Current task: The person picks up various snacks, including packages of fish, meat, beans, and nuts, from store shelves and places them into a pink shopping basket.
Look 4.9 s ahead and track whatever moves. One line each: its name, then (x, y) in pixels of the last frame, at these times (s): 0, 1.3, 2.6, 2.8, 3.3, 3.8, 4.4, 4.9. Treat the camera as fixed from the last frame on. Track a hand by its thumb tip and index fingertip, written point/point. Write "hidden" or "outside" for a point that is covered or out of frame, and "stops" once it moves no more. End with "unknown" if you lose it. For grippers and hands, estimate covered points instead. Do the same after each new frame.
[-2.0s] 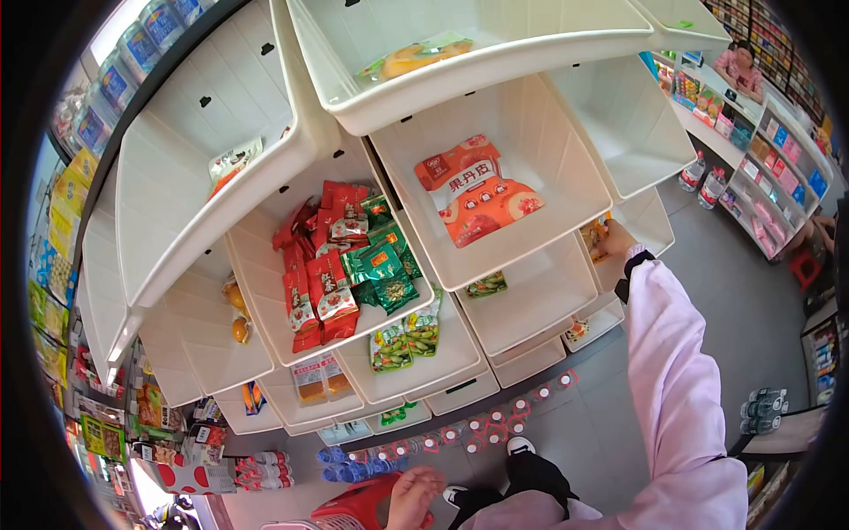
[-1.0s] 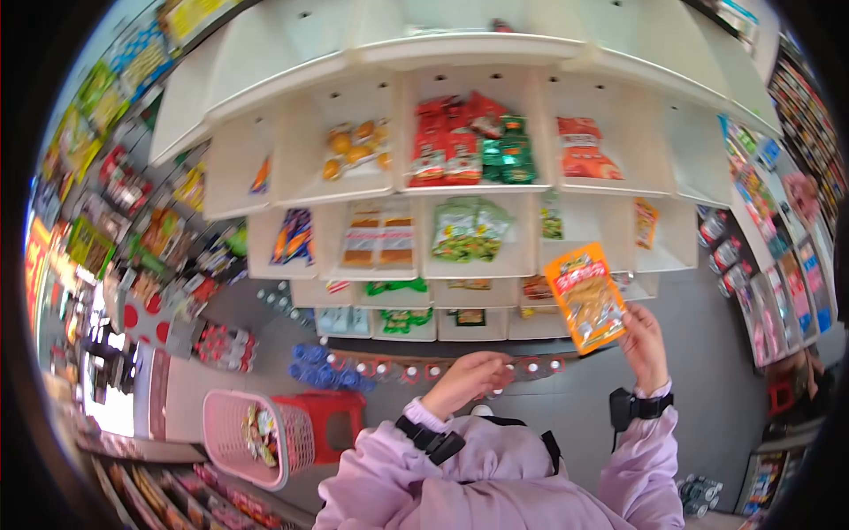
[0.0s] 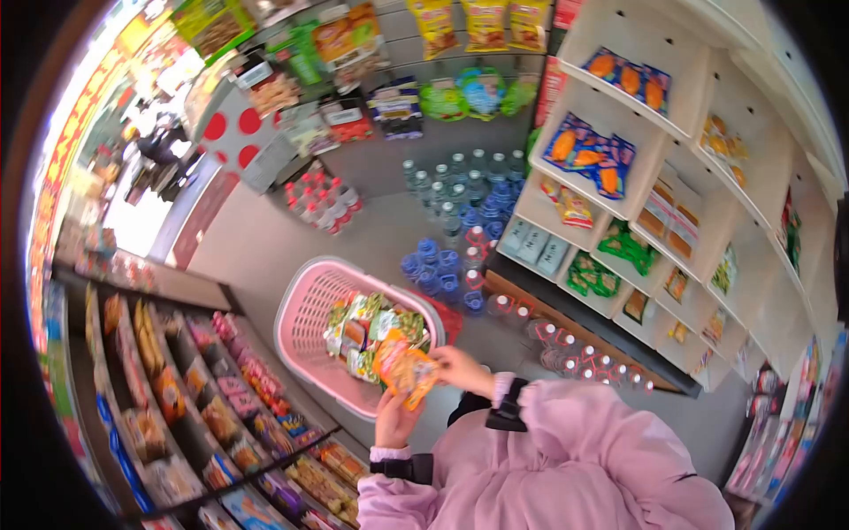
orange snack pouch: (405, 368) (366, 342) (366, 342) (366, 342) (366, 342) (366, 342) hidden hidden
strip of yellow and red snack bags: (568, 203) (568, 203) hidden hidden (574, 254) (554, 273) (366, 344) (370, 317)
left hand: (405, 391)/(405, 378) (592, 358)/(593, 346) (566, 220)/(566, 218) (569, 220)/(568, 218) (561, 247)/(561, 246) (519, 268)/(522, 263) (320, 349)/(327, 336) (330, 336)/(335, 329)
right hand: (432, 372)/(429, 358) (649, 372)/(642, 363) (617, 340)/(613, 334) (613, 343)/(609, 337) (606, 316)/(604, 307) (549, 276)/(553, 236) (377, 331)/(378, 335) (419, 332)/(408, 318)

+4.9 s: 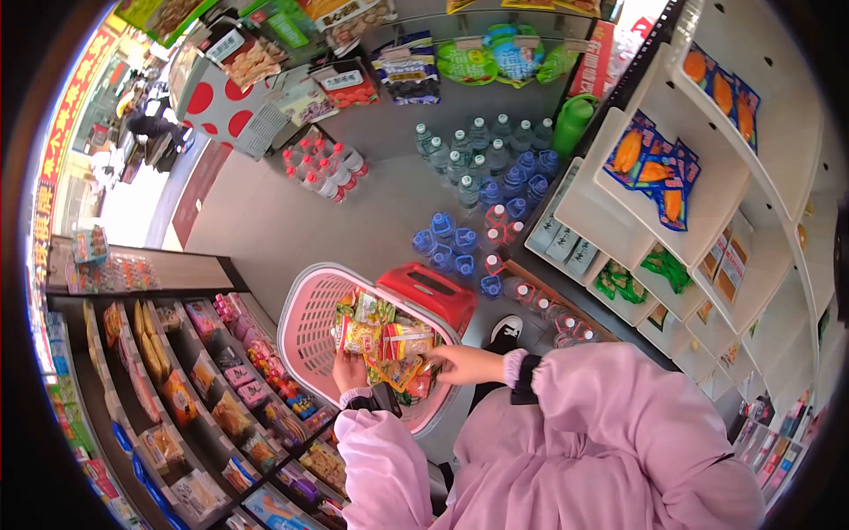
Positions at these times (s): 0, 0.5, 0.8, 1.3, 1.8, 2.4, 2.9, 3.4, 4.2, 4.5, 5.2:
small green snack packet: hidden hidden hidden hidden hidden (667, 336) (641, 390) (579, 386) (407, 388) (414, 387) (414, 383)
left hand: (338, 349)/(344, 340) (415, 328)/(400, 312) (605, 302)/(606, 285) (640, 287)/(648, 265) (620, 290)/(623, 274) (652, 327)/(650, 326) (636, 400)/(638, 384) (576, 400)/(580, 384) (399, 392)/(397, 383) (400, 396)/(392, 378) (628, 326)/(632, 301)
right hand: (441, 377)/(428, 355) (617, 369)/(613, 356) (666, 365)/(663, 355) (666, 295)/(663, 291) (649, 263)/(648, 261) (691, 356)/(690, 356) (661, 405)/(659, 405) (595, 408)/(593, 395) (440, 408)/(436, 399) (522, 396)/(519, 386) (675, 278)/(680, 276)

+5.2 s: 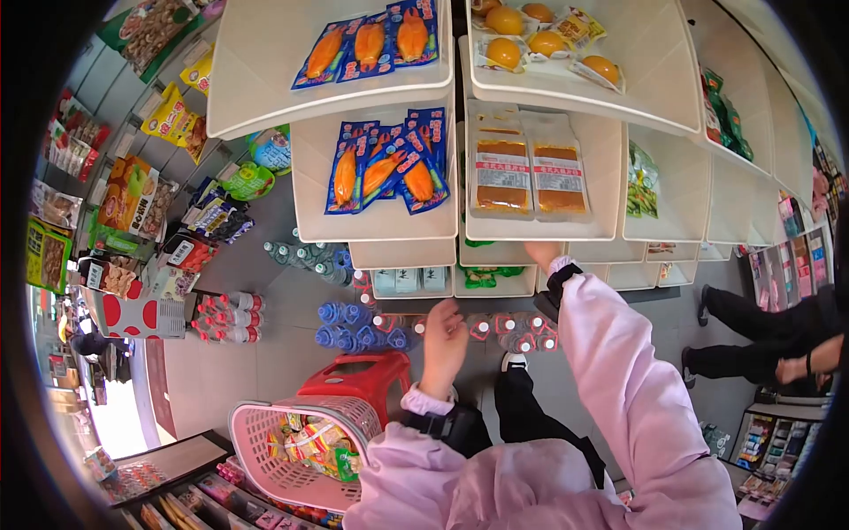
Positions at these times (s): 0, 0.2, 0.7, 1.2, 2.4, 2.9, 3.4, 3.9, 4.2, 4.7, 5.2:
small green snack packet: hidden hidden hidden (492, 342) (341, 447) stops
small green snack packet: hidden hidden hidden hidden hidden hidden (524, 250) (396, 445) (333, 482) (322, 467) (322, 467)
left hand: (461, 326)/(449, 300) (489, 282)/(480, 257) (504, 271)/(496, 254) (474, 351)/(481, 341) (347, 464)/(343, 455) (404, 400)/(392, 384) (476, 393)/(476, 381) (381, 456)/(384, 440) (322, 490)/(325, 479) (324, 480)/(322, 474) (399, 422)/(384, 405)
right hand: (520, 231)/(527, 223) (525, 229)/(531, 222) (539, 223)/(543, 218) (498, 348)/(492, 329) (439, 386)/(437, 373) (524, 228)/(521, 228) (551, 246)/(544, 241) (417, 449)/(414, 449) (340, 482)/(347, 479) (369, 464)/(367, 459) (496, 245)/(507, 237)

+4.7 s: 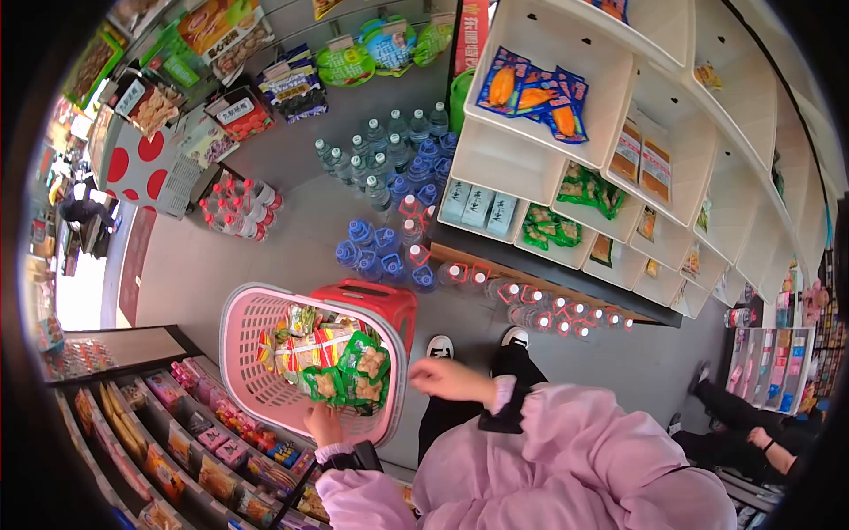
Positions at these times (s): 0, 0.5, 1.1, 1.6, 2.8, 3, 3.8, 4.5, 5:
small green snack packet: hidden (600, 200) (587, 204) (447, 342) (320, 335) stops
flat yellow snack packet: hidden hidden hidden hidden hidden hidden hidden (659, 269) (479, 343)
left hand: (322, 401)/(318, 394) (482, 331)/(471, 310) (557, 317)/(555, 303) (437, 362)/(444, 347) (432, 341)/(429, 327) (557, 305)/(557, 290) (586, 343)/(583, 337) (627, 326)/(626, 320) (503, 363)/(497, 344)
right hand: (418, 382)/(413, 377) (583, 205)/(590, 204) (606, 215)/(605, 215) (483, 355)/(488, 352) (549, 333)/(541, 325) (617, 300)/(615, 291) (627, 232)/(630, 224) (679, 280)/(683, 279) (536, 372)/(531, 340)

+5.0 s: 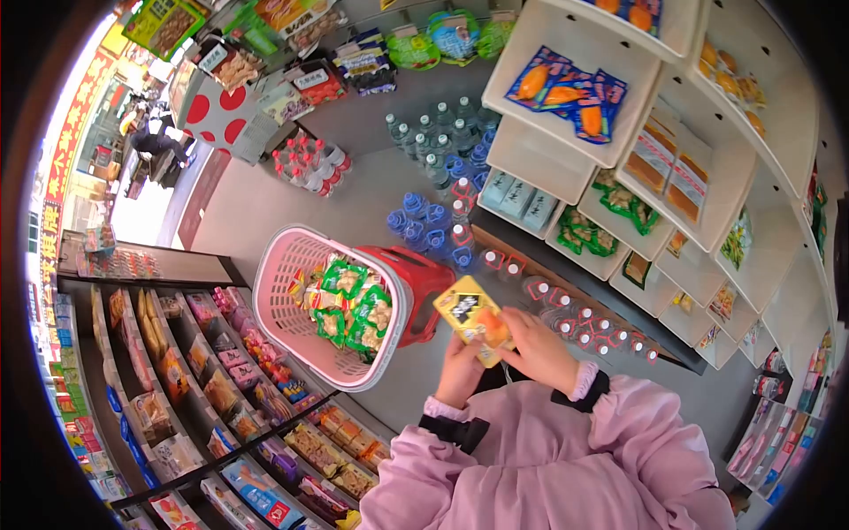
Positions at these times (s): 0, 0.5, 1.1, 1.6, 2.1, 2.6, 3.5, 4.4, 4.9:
flat yellow snack packet: (475, 318) (350, 328) (334, 313) stops
flat yellow snack packet: hidden hidden hidden hidden hidden hidden (440, 356) (334, 341) (330, 337)
left hand: (479, 336)/(480, 318) (341, 340)/(341, 329) (365, 334)/(358, 319) (597, 328)/(601, 316) (580, 375)/(581, 365) (605, 365)/(606, 355) (445, 372)/(445, 359) (357, 358)/(345, 350) (579, 338)/(578, 322)
right hand: (501, 351)/(505, 319) (362, 328)/(361, 319) (492, 328)/(489, 321) (683, 276)/(683, 268) (683, 242)/(684, 236) (689, 251)/(686, 245) (471, 375)/(463, 363) (543, 338)/(540, 330) (676, 255)/(677, 249)

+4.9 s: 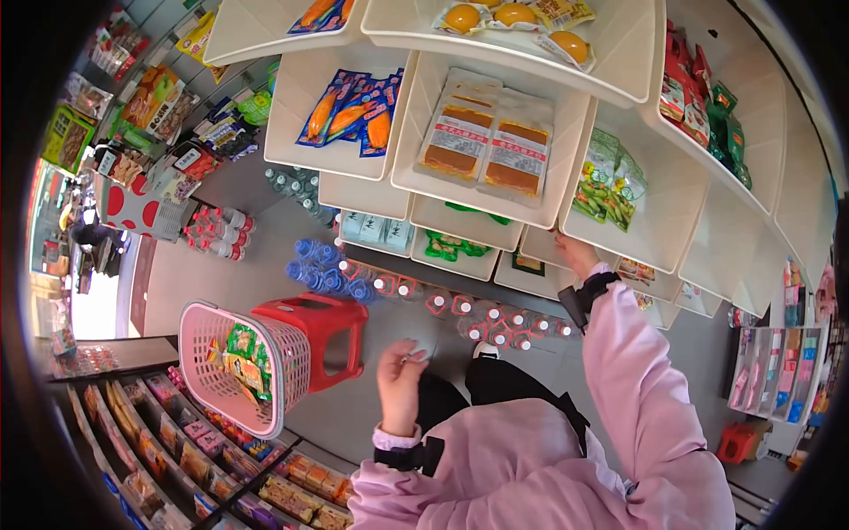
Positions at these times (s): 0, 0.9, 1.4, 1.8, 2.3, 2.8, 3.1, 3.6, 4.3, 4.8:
flat yellow snack packet: hidden (560, 242) (420, 355) (259, 390) (239, 348) (244, 372) stops
white and orange snack packet: hidden hidden hidden hidden hidden (640, 271) (640, 271) (624, 269) (656, 320) (485, 381)
left hand: (415, 362)/(409, 346) (452, 382)/(452, 367) (407, 376)/(420, 366) (262, 409)/(262, 395) (242, 356)/(239, 351) (279, 377)/(277, 366) (416, 385)/(417, 370) (558, 389)/(561, 375) (564, 385)/(566, 376) (476, 393)/(478, 381)
right hand: (557, 233)/(557, 226) (581, 237)/(580, 231) (450, 368)/(448, 366) (278, 397)/(280, 394) (335, 402)/(336, 390) (404, 399)/(403, 390) (565, 348)/(561, 340) (633, 263)/(635, 256) (672, 334)/(675, 336) (516, 396)/(521, 393)

